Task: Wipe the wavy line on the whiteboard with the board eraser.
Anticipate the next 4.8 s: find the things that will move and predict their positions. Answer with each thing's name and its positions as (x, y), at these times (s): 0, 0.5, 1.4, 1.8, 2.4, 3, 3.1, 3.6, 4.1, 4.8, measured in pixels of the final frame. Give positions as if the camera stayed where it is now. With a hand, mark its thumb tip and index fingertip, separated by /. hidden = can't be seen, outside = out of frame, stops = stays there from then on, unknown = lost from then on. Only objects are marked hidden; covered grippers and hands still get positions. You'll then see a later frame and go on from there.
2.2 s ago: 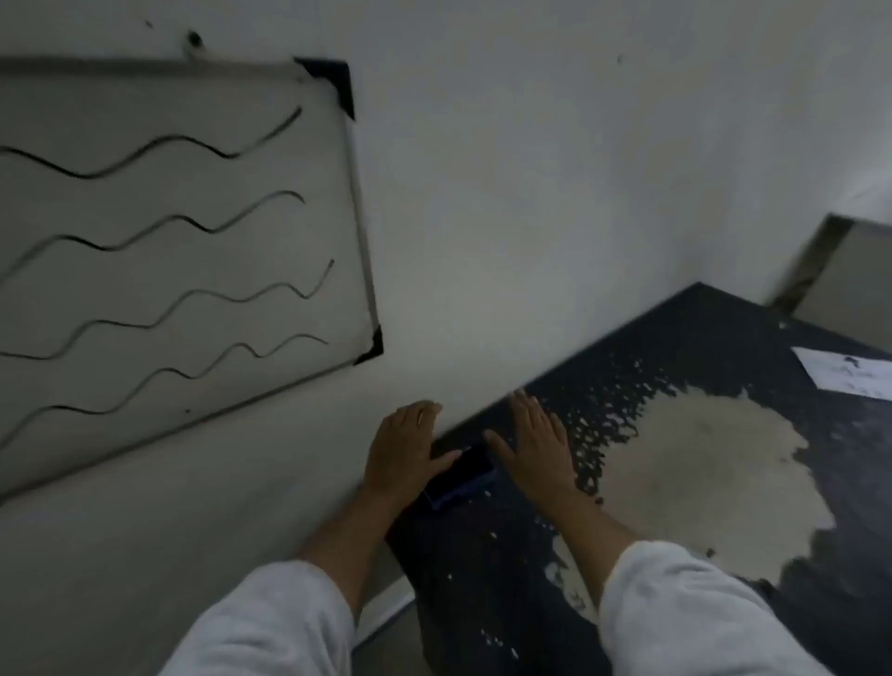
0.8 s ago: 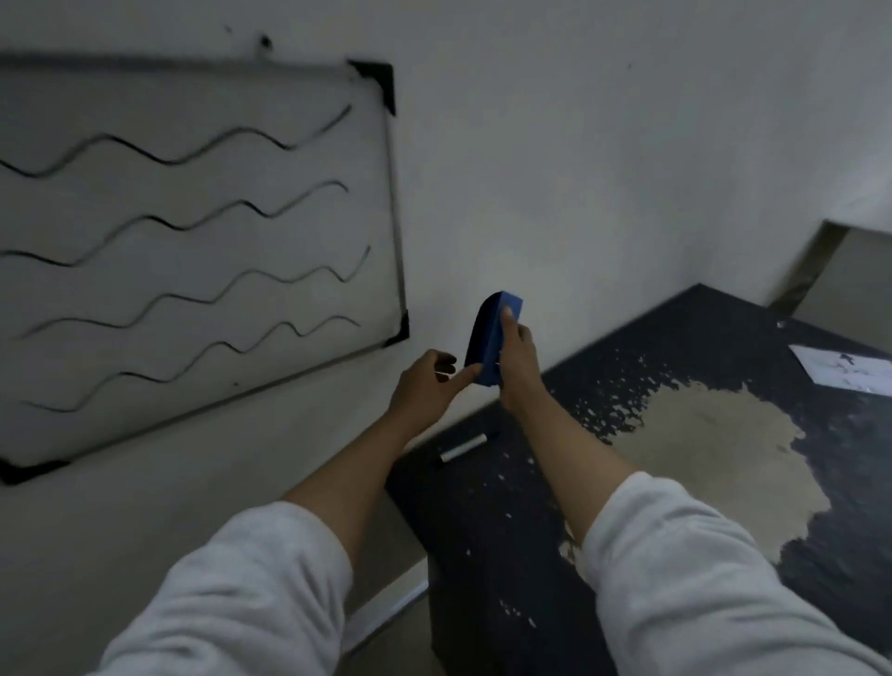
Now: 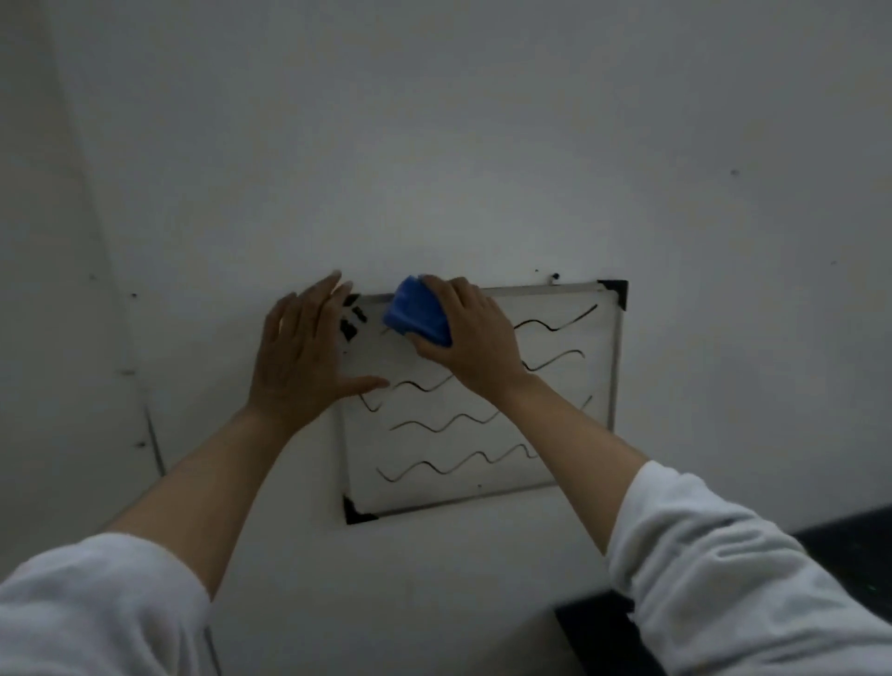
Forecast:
blue board eraser: (421, 312) (441, 325) (383, 375) (359, 368) (451, 323) (435, 349) (445, 356) (582, 347) (518, 340) (573, 319)
left hand: (387, 379)/(338, 286) (348, 415)/(323, 306) (347, 415)/(323, 306) (350, 407)/(322, 306) (347, 412)/(321, 306) (382, 385)/(351, 297) (414, 376)/(388, 288) (482, 368)/(460, 287) (491, 365)/(461, 288) (484, 381)/(461, 288)
right hand: (410, 332)/(427, 277) (423, 336)/(466, 304) (380, 385)/(409, 344) (352, 377)/(386, 338) (432, 323)/(483, 304) (426, 359)/(464, 324) (437, 371)/(470, 331) (568, 343)/(617, 338) (505, 349)/(550, 320) (557, 317)/(608, 305)

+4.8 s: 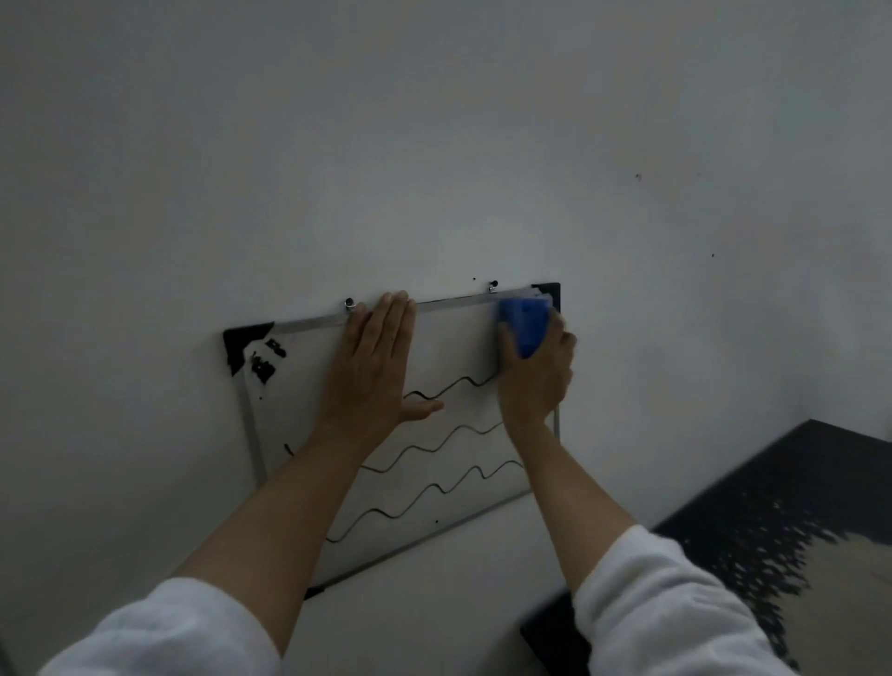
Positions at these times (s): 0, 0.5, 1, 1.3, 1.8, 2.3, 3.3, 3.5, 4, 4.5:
blue board eraser: (524, 329) (459, 375) (463, 355) (473, 338) (441, 365) (464, 367) (462, 336) (429, 343) (397, 348) (350, 395)
left hand: (433, 406)/(398, 303) (417, 410)/(393, 305) (398, 406)/(365, 309) (405, 405)/(366, 309) (405, 415)/(365, 310) (399, 415)/(362, 310) (271, 469)/(231, 333) (274, 469)/(222, 334) (268, 473)/(219, 336) (275, 465)/(217, 344)
right hand: (503, 327)/(551, 310) (443, 387)/(484, 349) (447, 366)/(486, 328) (454, 342)/(501, 314) (425, 380)/(462, 334) (451, 381)/(484, 338) (441, 338)/(491, 315) (404, 339)/(457, 325) (365, 345)/(423, 329) (338, 413)/(374, 361)

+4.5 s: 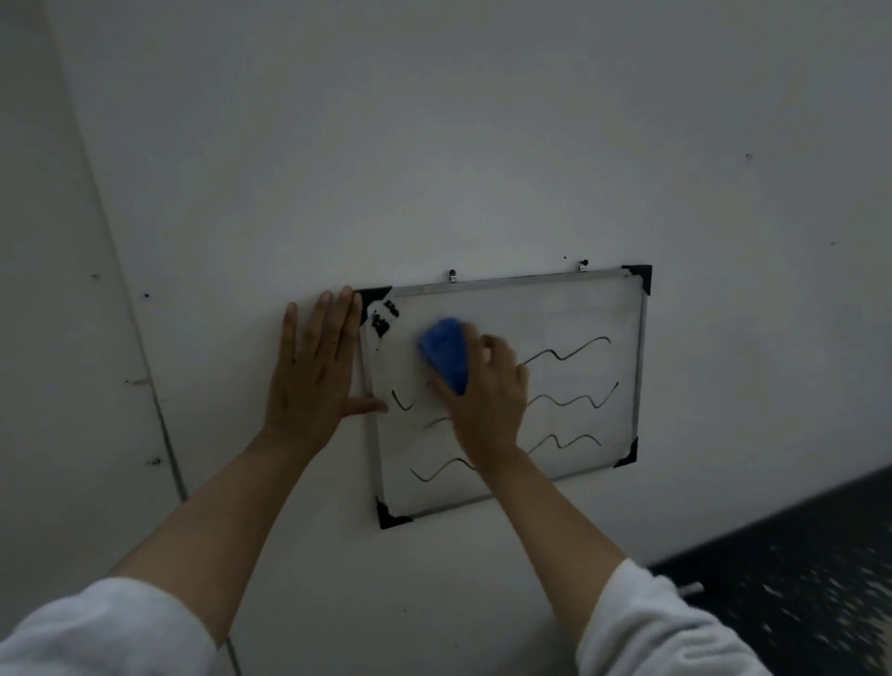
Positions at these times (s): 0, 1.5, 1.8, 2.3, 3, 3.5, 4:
blue board eraser: (447, 354) (430, 416) (446, 342) (481, 391) (519, 307) (539, 313) (565, 343)
left hand: (383, 407)/(346, 302) (406, 440)/(426, 390) (427, 369)/(434, 317) (451, 408)/(476, 363) (495, 334)/(501, 279) (517, 344)/(521, 291) (539, 371)/(555, 317)
right hand: (436, 369)/(470, 326) (547, 442)/(554, 423) (544, 444)/(555, 422) (541, 446)/(554, 422) (540, 456)/(556, 425) (551, 453)/(557, 423) (585, 442)/(596, 415)

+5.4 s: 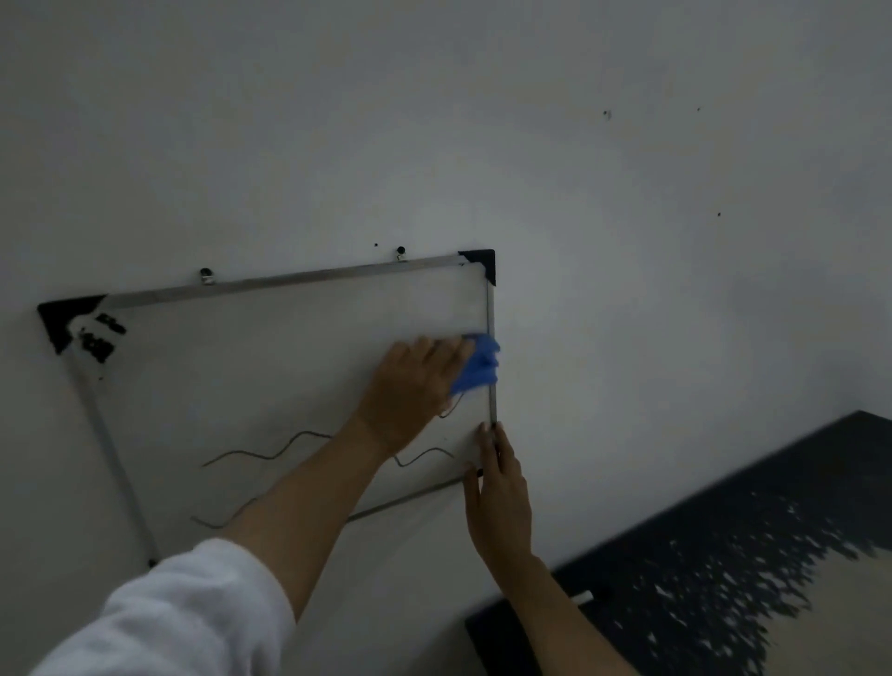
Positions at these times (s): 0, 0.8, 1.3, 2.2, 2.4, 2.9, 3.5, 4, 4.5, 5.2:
blue board eraser: (467, 364) (480, 295) (480, 293) (412, 307) (412, 327) (443, 404) (434, 401) (390, 405) (364, 408) (419, 385)
left hand: (441, 385)/(457, 334) (454, 319)/(464, 261) (453, 315)/(463, 258) (384, 337)/(396, 276) (385, 358)/(394, 296) (421, 423)/(416, 378) (304, 366)/(316, 319) (305, 365)/(312, 318) (303, 365)/(311, 319) (259, 372)/(268, 326)
right hand: (467, 470)/(487, 425) (468, 478)/(494, 432) (467, 479)/(492, 431) (460, 477)/(491, 432) (455, 474)/(490, 430) (438, 375)/(426, 388) (410, 398)/(452, 381) (370, 410)/(417, 383) (350, 420)/(392, 385) (392, 384)/(443, 364)

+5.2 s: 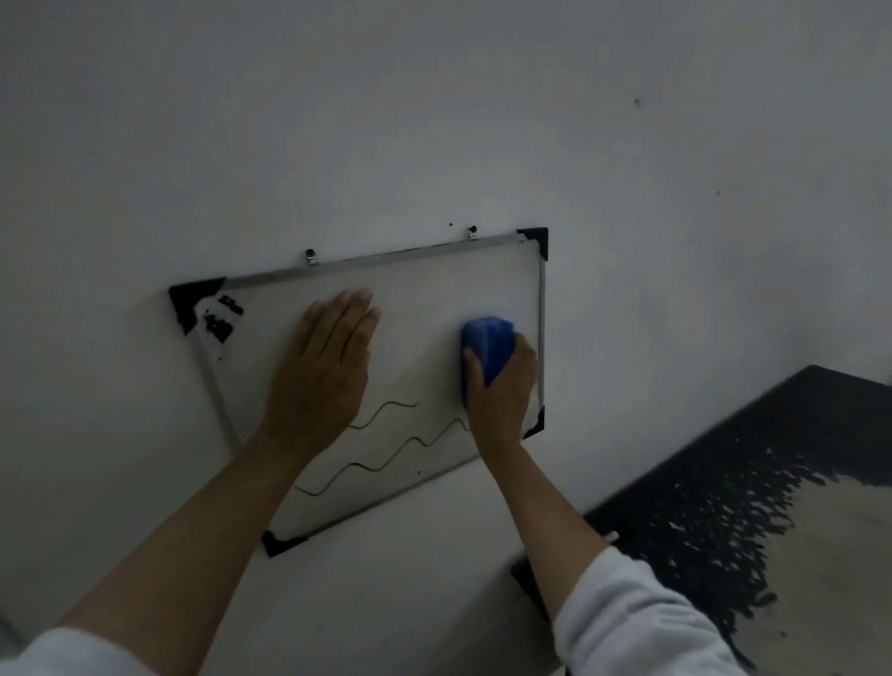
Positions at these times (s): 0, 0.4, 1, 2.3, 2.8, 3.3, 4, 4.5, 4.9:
blue board eraser: (488, 353) (410, 383) (380, 384) (273, 332) (249, 359) (260, 406) (304, 461) (286, 440) (283, 401)
left hand: (358, 345)/(365, 302) (298, 454)/(266, 359) (250, 510)/(217, 387) (244, 532)/(197, 406) (252, 533)/(184, 411) (251, 525)/(198, 402) (258, 515)/(205, 399) (315, 453)/(258, 394) (267, 438)/(251, 371)
right hand: (465, 353)/(507, 333) (406, 395)/(427, 356) (369, 404)/(401, 365) (280, 349)/(287, 296) (256, 376)/(257, 326) (269, 423)/(262, 376) (304, 483)/(304, 435) (344, 424)/(316, 411) (414, 498)/(429, 468)

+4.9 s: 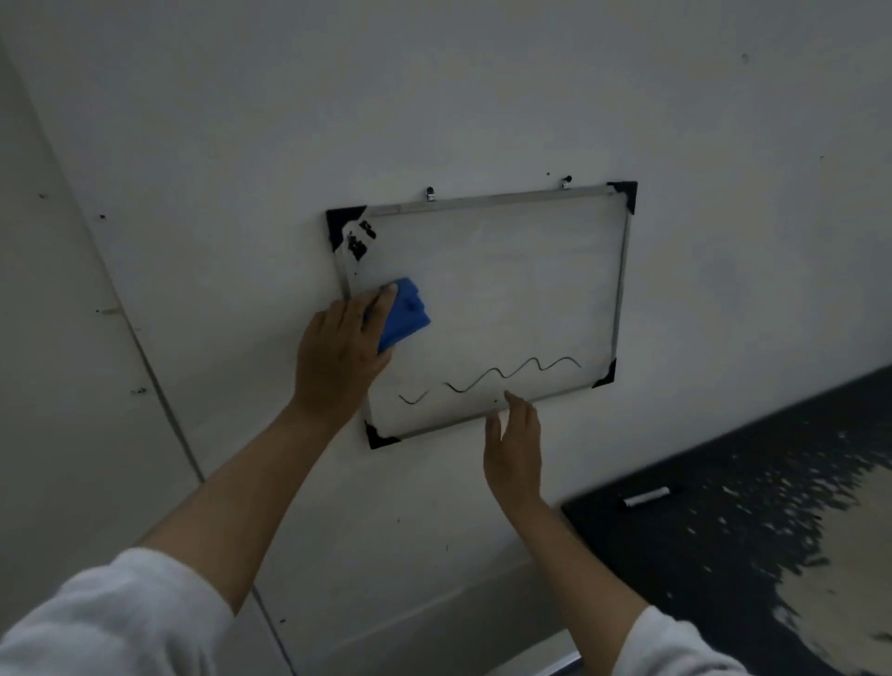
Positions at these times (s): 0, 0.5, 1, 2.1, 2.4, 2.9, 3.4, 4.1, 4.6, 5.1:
blue board eraser: (397, 315) (414, 349) (442, 338) (495, 320) (500, 396) (520, 391) (536, 389) (564, 308) (584, 316) (601, 309)
left hand: (381, 346)/(378, 285) (397, 376)/(409, 324) (425, 363)/(439, 316) (480, 347)/(494, 295) (482, 412)/(511, 376) (500, 415)/(531, 372) (516, 409)/(544, 371) (544, 335)/(562, 288) (566, 342)/(588, 295) (580, 333)/(605, 289)
right hand: (493, 413)/(505, 393) (479, 438)/(496, 396) (483, 448)/(496, 398) (528, 451)/(532, 394) (556, 448)/(540, 391) (571, 442)/(560, 386) (575, 441)/(575, 387) (589, 428)/(580, 379) (602, 417)/(610, 375) (614, 422)/(611, 376)

